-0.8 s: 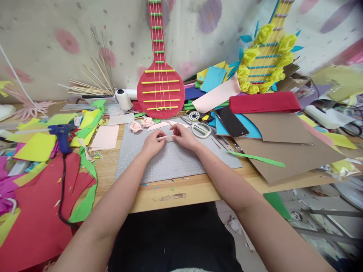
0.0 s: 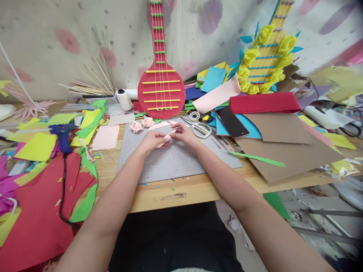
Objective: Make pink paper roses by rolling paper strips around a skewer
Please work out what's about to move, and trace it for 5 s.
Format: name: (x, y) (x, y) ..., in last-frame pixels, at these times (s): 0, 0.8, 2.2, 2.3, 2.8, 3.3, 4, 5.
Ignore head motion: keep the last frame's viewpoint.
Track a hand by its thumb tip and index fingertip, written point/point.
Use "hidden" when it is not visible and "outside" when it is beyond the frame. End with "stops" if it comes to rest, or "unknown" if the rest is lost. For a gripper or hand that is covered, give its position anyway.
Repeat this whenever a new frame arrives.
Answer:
right hand: (170, 135)/(173, 128) (170, 130)/(173, 132) (173, 126)/(176, 131) (173, 126)/(177, 132) (171, 130)/(174, 126) (173, 128)/(177, 126) (171, 128)/(174, 126) (174, 127)/(182, 123)

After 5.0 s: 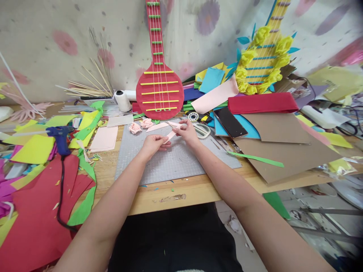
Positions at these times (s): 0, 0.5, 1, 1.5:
right hand: (173, 128)/(180, 124) (174, 127)/(182, 124) (171, 130)/(177, 126) (167, 133)/(171, 124)

